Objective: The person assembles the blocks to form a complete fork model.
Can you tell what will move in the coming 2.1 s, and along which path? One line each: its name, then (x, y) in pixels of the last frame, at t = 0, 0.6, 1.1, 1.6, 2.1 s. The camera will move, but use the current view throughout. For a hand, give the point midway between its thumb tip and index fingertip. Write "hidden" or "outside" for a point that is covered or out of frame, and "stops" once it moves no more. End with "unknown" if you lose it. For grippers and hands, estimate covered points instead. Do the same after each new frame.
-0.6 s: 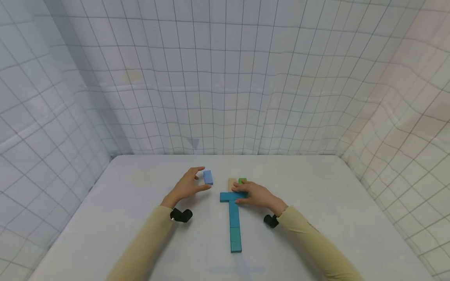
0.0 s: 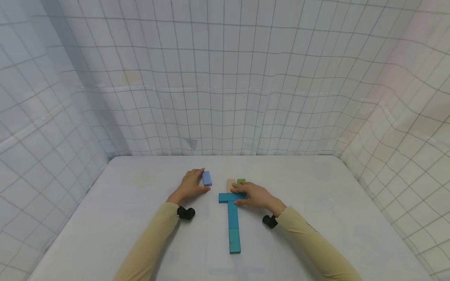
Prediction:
light blue rectangular block: (207, 179) (214, 181) (216, 184) stops
left hand: (200, 178) (208, 182) (210, 185) stops

